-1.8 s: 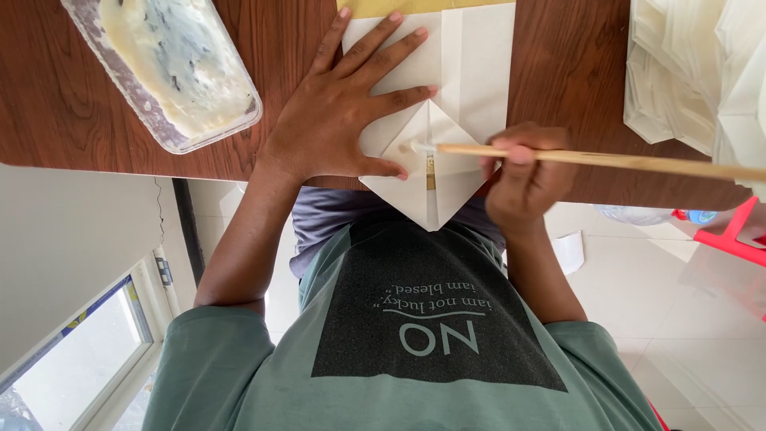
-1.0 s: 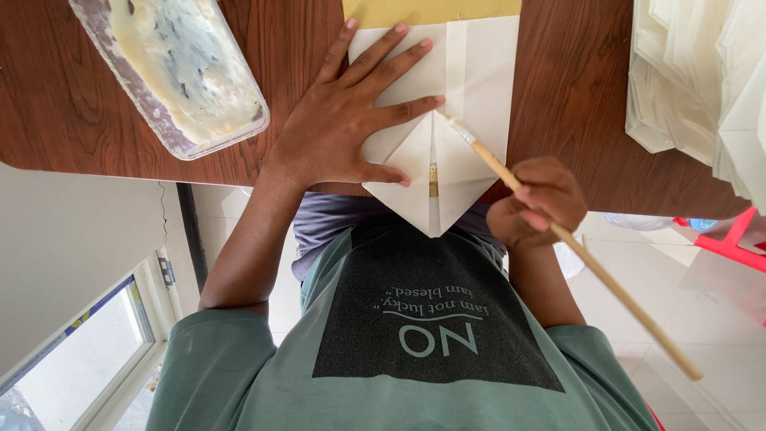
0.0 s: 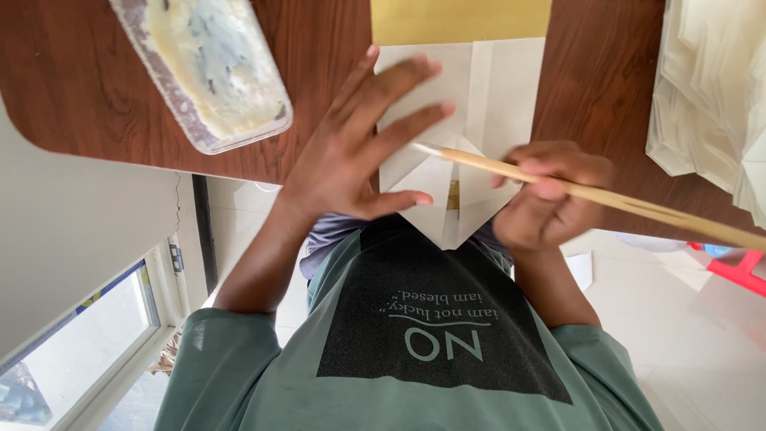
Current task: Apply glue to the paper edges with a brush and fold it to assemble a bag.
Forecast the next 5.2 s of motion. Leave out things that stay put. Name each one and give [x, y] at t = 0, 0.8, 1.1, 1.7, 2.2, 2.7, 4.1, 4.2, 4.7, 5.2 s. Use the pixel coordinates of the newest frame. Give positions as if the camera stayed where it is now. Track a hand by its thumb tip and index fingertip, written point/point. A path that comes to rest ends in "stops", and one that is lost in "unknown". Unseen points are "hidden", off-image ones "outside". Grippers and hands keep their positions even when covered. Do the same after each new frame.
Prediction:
wooden-handled glue brush: [598, 195] [232, 88] [207, 75] [210, 85] stops
white paper bag with yellow card insert: [461, 122] [461, 122] [461, 122] [442, 128] [446, 131] stops
left hand: [432, 200]/[448, 108] [163, 143]/[161, 141] [149, 113]/[136, 112] [370, 192]/[365, 187] [408, 172]/[405, 175] [408, 172]/[404, 177] [400, 172]/[406, 175] [400, 171]/[407, 176] [400, 174]/[407, 185] [399, 216]/[426, 200]
right hand: [554, 186]/[536, 165] [229, 127]/[199, 72] [219, 127]/[174, 54] [486, 154]/[479, 146] [474, 168]/[479, 165] [479, 168]/[489, 170] [451, 188]/[441, 186] [452, 193]/[443, 198] [454, 211]/[442, 209] [450, 223]/[433, 210]

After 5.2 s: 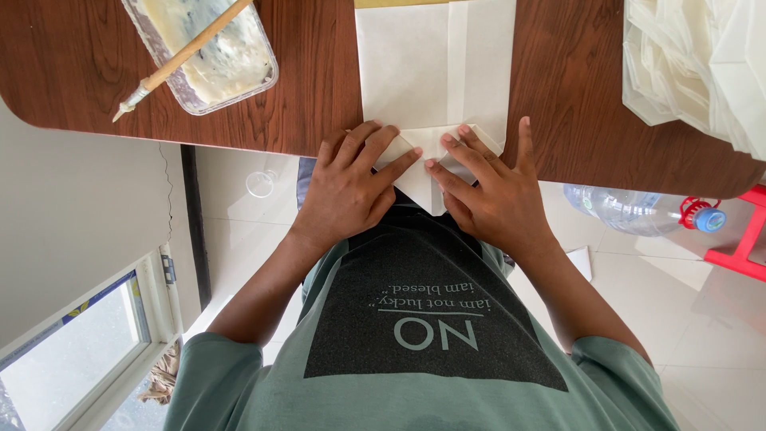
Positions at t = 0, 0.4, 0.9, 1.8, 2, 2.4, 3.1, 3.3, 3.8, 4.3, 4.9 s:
white paper bag with yellow card insert: [436, 91] [434, 91] [432, 89] [446, 54] [439, 3] [438, 7] [416, 55] stops
left hand: [392, 173]/[418, 153] [390, 177]/[425, 151] [385, 174]/[412, 138] [303, 136]/[294, 115] [318, 112]/[326, 106] [408, 163]/[411, 130] [395, 162]/[388, 158] [394, 157]/[385, 153] [383, 132]/[380, 133] [384, 117]/[382, 120] [406, 164]/[391, 103]
right hand: [443, 179]/[426, 165] [447, 175]/[448, 143] [489, 140]/[486, 120] [503, 99]/[539, 77] [476, 59]/[506, 30] [432, 175]/[443, 141] [421, 165]/[418, 170] [420, 154]/[430, 142] [428, 128]/[429, 131] [425, 100]/[436, 108] [401, 159]/[420, 109]

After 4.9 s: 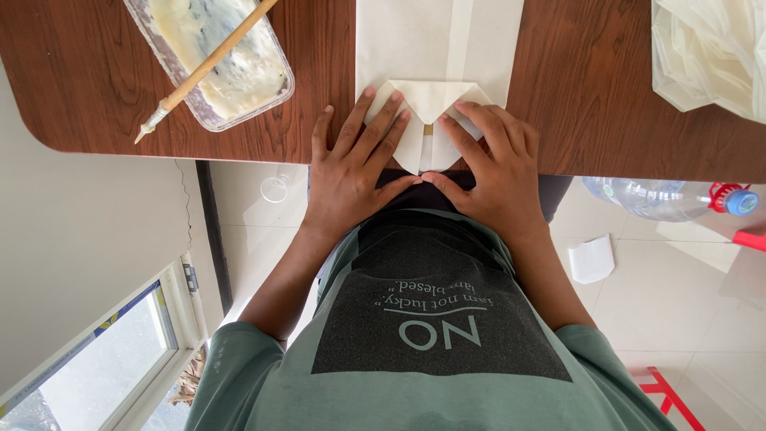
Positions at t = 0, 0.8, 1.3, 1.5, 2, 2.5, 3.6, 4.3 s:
wooden-handled glue brush: [212, 62] [212, 62] [212, 62] [212, 62] [226, 36] [333, 1] [309, 75] outside
white paper bag with yellow card insert: [434, 62] [434, 47] [438, 21] [441, 17] [425, 6] outside stops
left hand: [427, 172]/[411, 112] [428, 153]/[416, 90] [402, 142]/[386, 92] [280, 89]/[263, 74] [160, 52]/[139, 47] [241, 99]/[102, 29] [262, 100]/[116, 47] [265, 100]/[119, 45]
right hand: [422, 168]/[440, 116] [439, 150]/[439, 105] [425, 147]/[426, 96] [423, 148]/[428, 96] [326, 93]/[334, 65] [224, 33]/[223, 18] [224, 70]/[215, 60] [231, 54]/[225, 53]

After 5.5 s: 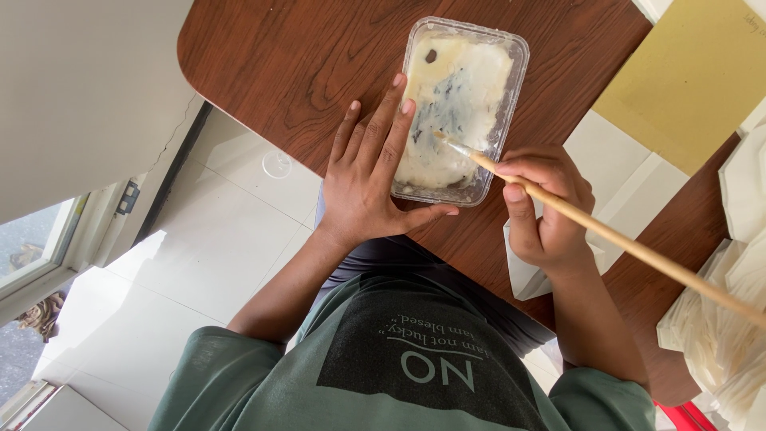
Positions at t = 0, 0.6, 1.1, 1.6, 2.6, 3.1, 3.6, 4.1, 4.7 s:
wooden-handled glue brush: [604, 231] [735, 227] [732, 418] [652, 426] [656, 416] [660, 418] [646, 422] [648, 418] [677, 358]
white paper bag with yellow card insert: [604, 195] [604, 195] [595, 226] [578, 220] stops
left hand: [465, 211]/[408, 104] [465, 212]/[402, 112] [534, 282]/[574, 272] [543, 272]/[576, 245] [541, 269]/[574, 244] [537, 262]/[574, 245] [539, 264]/[574, 245] [537, 264]/[575, 244] [546, 272]/[577, 251]
right hand: [512, 184]/[504, 168] [720, 225]/[704, 201] [732, 418]/[712, 380] [594, 354]/[584, 333] [599, 361]/[584, 341] [601, 356]/[583, 333] [590, 344]/[570, 325] [581, 338]/[564, 322] [633, 327]/[608, 316]

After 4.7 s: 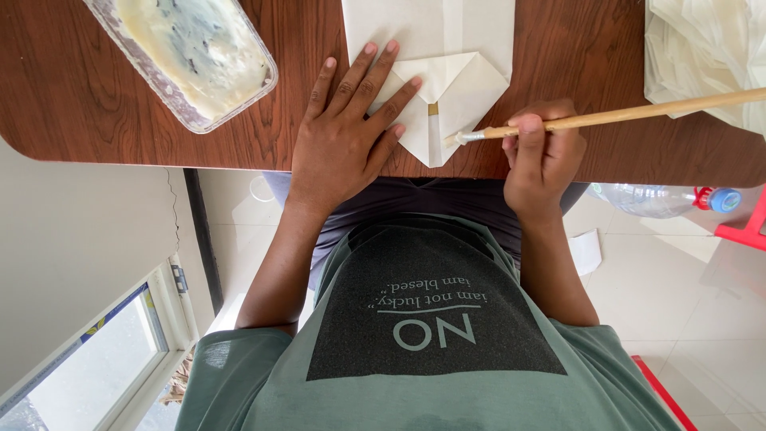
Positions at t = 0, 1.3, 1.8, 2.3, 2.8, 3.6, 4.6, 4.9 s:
wooden-handled glue brush: [616, 115] [591, 232] [601, 197] [606, 176] [605, 193] [612, 237] [555, 219] [606, 207]
right hand: [533, 114]/[516, 123] [484, 181]/[482, 171] [485, 179]/[475, 172] [513, 171]/[492, 168] [497, 175]/[486, 172] [535, 168]/[525, 172] [466, 176]/[453, 162] [528, 178]/[508, 162]

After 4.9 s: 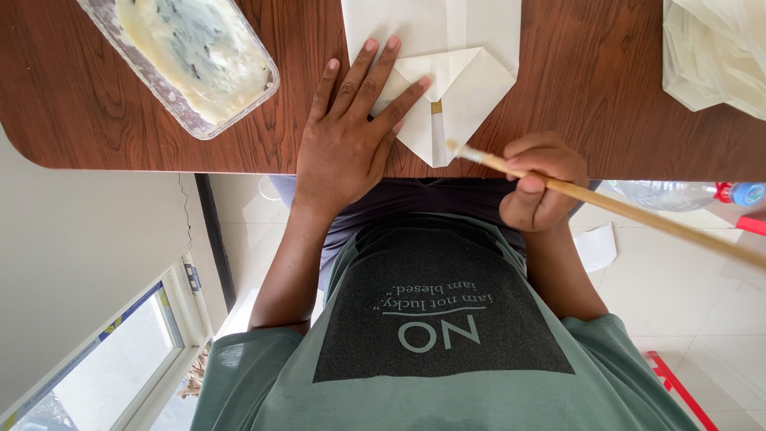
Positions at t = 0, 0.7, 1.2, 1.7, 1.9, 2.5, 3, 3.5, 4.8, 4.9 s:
wooden-handled glue brush: [616, 207] [575, 195] [339, 134] [158, 22] [160, 38] [171, 25] stops
white paper bag with yellow card insert: [433, 46] [434, 10] [434, 10] [434, 10] [436, 9] [433, 20] [428, 27] [419, 36] stops
left hand: [399, 118]/[428, 74] [416, 200]/[401, 167] [260, 192]/[263, 189] [135, 112]/[131, 116] [123, 95]/[122, 97] [293, 172]/[287, 171] [413, 128]/[401, 122] [405, 125]/[391, 130] [403, 125]/[408, 85] [410, 121]/[407, 85]
right hand: [532, 179]/[512, 162] [446, 188]/[466, 181] [341, 157]/[391, 91] [312, 138]/[303, 108] [384, 152]/[382, 145] [424, 153]/[428, 153] [432, 136]/[437, 134] [458, 121]/[460, 117] [436, 100]/[446, 103] [437, 99]/[449, 102]

